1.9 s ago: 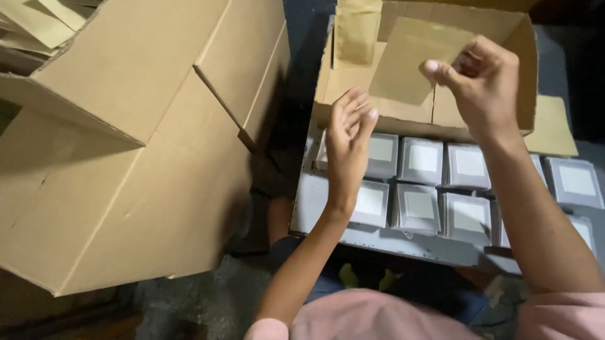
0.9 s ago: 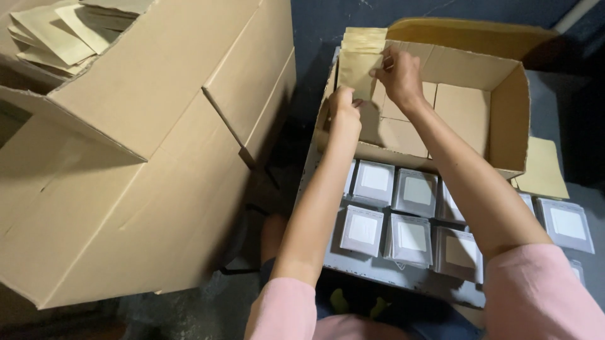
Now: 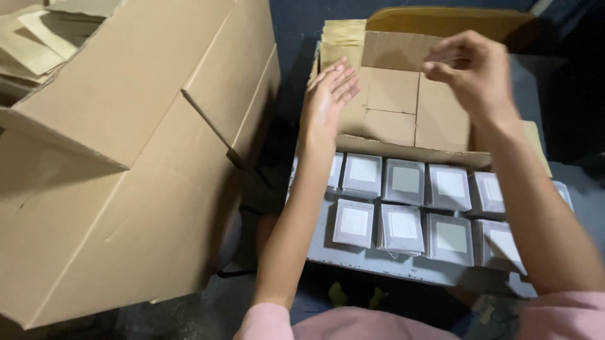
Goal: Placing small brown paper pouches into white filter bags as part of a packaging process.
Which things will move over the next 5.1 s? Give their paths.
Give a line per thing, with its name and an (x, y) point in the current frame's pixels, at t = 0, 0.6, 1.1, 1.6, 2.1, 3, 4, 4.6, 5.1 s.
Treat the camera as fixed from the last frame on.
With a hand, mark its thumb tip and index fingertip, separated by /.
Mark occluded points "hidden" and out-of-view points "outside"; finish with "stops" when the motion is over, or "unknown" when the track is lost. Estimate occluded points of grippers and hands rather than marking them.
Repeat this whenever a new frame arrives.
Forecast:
brown paper pouch: (535, 144) (535, 144) (535, 144) (531, 143) (467, 180) (403, 231) (364, 222) (369, 226) (379, 231)
left hand: (340, 70)/(347, 60) (367, 179)/(364, 165) (366, 208)/(363, 193) (369, 210)/(367, 196) (395, 225)/(388, 203) (351, 223)/(382, 221) (332, 218)/(333, 228) (330, 221)/(335, 229) (342, 231)/(341, 230)
right hand: (422, 68)/(435, 53) (513, 169)/(524, 149) (526, 163)/(531, 157) (523, 171)/(534, 162) (478, 211)/(515, 192) (404, 244)/(406, 235) (389, 240)/(401, 231) (395, 238)/(398, 236) (402, 253)/(390, 236)

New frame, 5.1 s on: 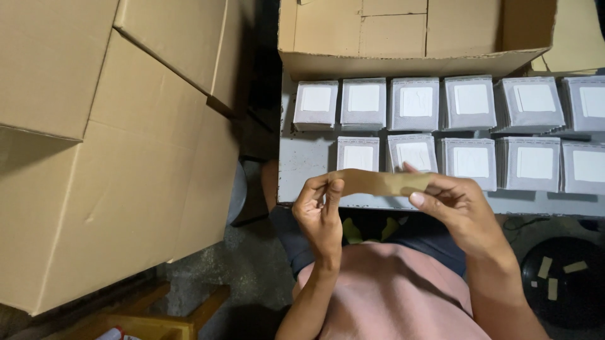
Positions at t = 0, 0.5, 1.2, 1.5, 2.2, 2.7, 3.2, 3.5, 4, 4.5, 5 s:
brown paper pouch: (380, 183) (384, 186) (390, 175) (373, 192) (313, 204) (290, 195) (267, 180) (265, 184) (281, 186) (305, 191) (307, 194)
white filter bag: (358, 156) (358, 156) (358, 156) (358, 156) (358, 156) (358, 156) (358, 156) (356, 161) (396, 163) (385, 203) (367, 196)
left hand: (339, 182)/(339, 178) (334, 181)/(345, 176) (335, 184)/(335, 178) (323, 188)/(325, 182) (289, 233)/(270, 178) (282, 220)/(261, 167) (256, 188)/(238, 166) (256, 193)/(235, 171) (270, 195)/(250, 171) (288, 194)/(280, 174) (299, 201)/(272, 181)
right hand: (412, 198)/(397, 180) (424, 188)/(403, 177) (438, 173)/(414, 162) (417, 191)/(400, 188) (326, 258)/(327, 215) (302, 251)/(297, 211) (335, 192)/(328, 170) (342, 194)/(332, 183) (417, 178)/(415, 178) (363, 216)/(374, 213) (363, 207)/(362, 209)

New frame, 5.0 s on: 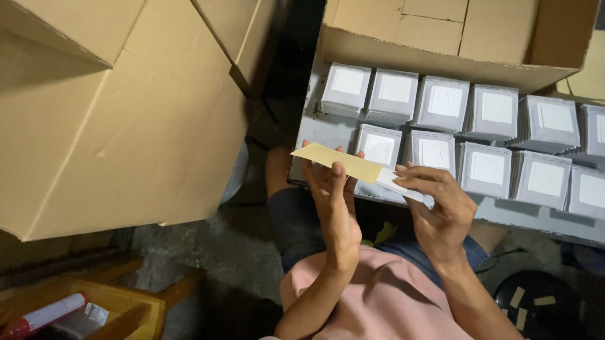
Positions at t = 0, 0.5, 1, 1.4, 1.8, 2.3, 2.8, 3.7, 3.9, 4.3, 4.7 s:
brown paper pouch: (338, 162) (350, 170) (357, 174) (423, 166) (417, 178) (386, 182) (387, 182) (464, 100) (457, 32) outside outside
left hand: (337, 163)/(303, 146) (347, 170)/(316, 153) (341, 175)/(324, 156) (367, 197)/(373, 173) (381, 202)/(384, 214) (360, 168)/(363, 162) (362, 165)/(369, 166) (414, 127)/(410, 110) (415, 23)/(419, 7) outside outside
right hand: (398, 181)/(399, 181) (398, 184)/(396, 179) (412, 193)/(416, 187) (439, 173)/(441, 156) (437, 173)/(437, 159) (399, 204)/(400, 192) (401, 213)/(394, 198) (477, 105)/(481, 95) (470, 35)/(511, 37) outside outside

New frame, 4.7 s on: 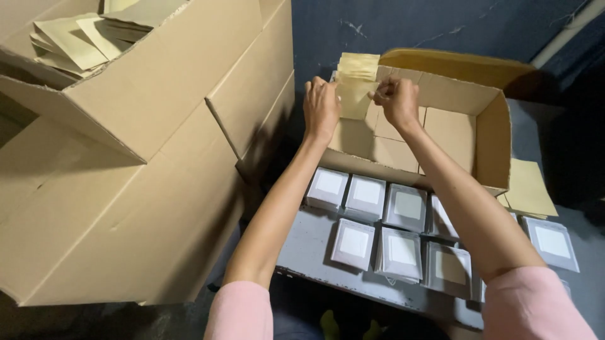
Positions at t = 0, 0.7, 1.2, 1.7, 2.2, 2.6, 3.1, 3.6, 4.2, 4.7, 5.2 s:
brown paper pouch: (355, 96) (352, 97) (352, 98) (344, 127) stops
brown paper pouch: (529, 188) (529, 188) (529, 188) (529, 188) (529, 188) (529, 188) (534, 210) (395, 265) (370, 304) (362, 256) (353, 267)
left hand: (336, 99)/(336, 88) (338, 100)/(332, 81) (334, 98)/(326, 82) (319, 124)/(313, 107) (315, 206)/(315, 193) (333, 237)/(332, 224) (358, 255)/(355, 238) (358, 266)/(357, 278) (342, 282)/(341, 283) (340, 285)/(334, 277) (328, 268)/(326, 269)
right hand: (373, 94)/(378, 89) (370, 90)/(373, 85) (370, 94)/(375, 87) (453, 116)/(457, 108) (521, 207)/(529, 191) (527, 207)/(525, 200) (567, 243)/(593, 267) (427, 276)/(445, 250) (386, 325)/(366, 282) (399, 271)/(416, 253) (388, 278)/(401, 260)

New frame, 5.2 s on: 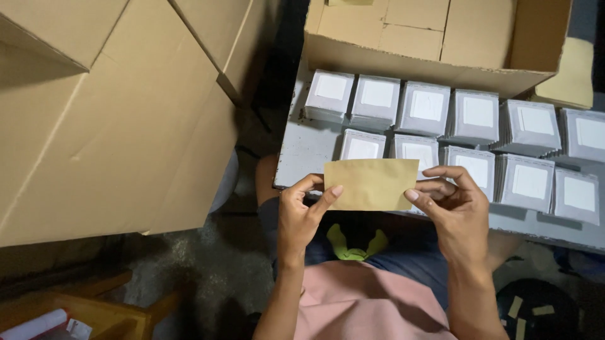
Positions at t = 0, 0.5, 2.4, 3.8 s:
brown paper pouch: (371, 184) (382, 189) (362, 204) (284, 182)
left hand: (342, 188)/(338, 190) (345, 185)/(343, 185) (304, 192)/(314, 156) (283, 184)/(252, 164)
right hand: (410, 193)/(427, 172) (408, 203)/(423, 187) (381, 267)/(378, 219) (354, 176)/(344, 160)

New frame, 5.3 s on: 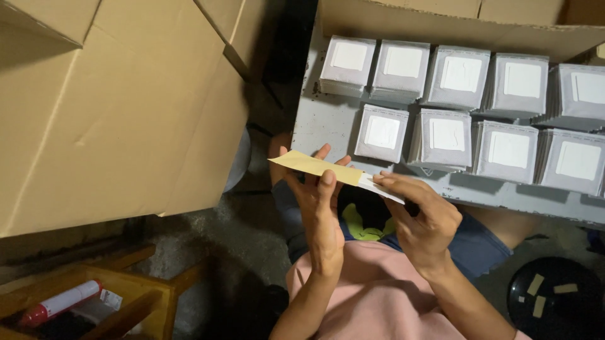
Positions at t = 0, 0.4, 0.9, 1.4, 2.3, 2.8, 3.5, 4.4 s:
brown paper pouch: (318, 168) (330, 171) (333, 170) (346, 175) (383, 169) (396, 171) outside outside
left hand: (328, 172)/(280, 151) (344, 173)/(291, 153) (348, 172)/(296, 150) (328, 176)/(319, 150) (350, 155)/(358, 165) (372, 150)/(378, 158) outside outside
right hand: (380, 186)/(378, 186) (380, 187)/(383, 183) (389, 200)/(389, 166) (364, 202)/(384, 169) (392, 182)/(394, 175) (406, 188)/(411, 172) outside outside

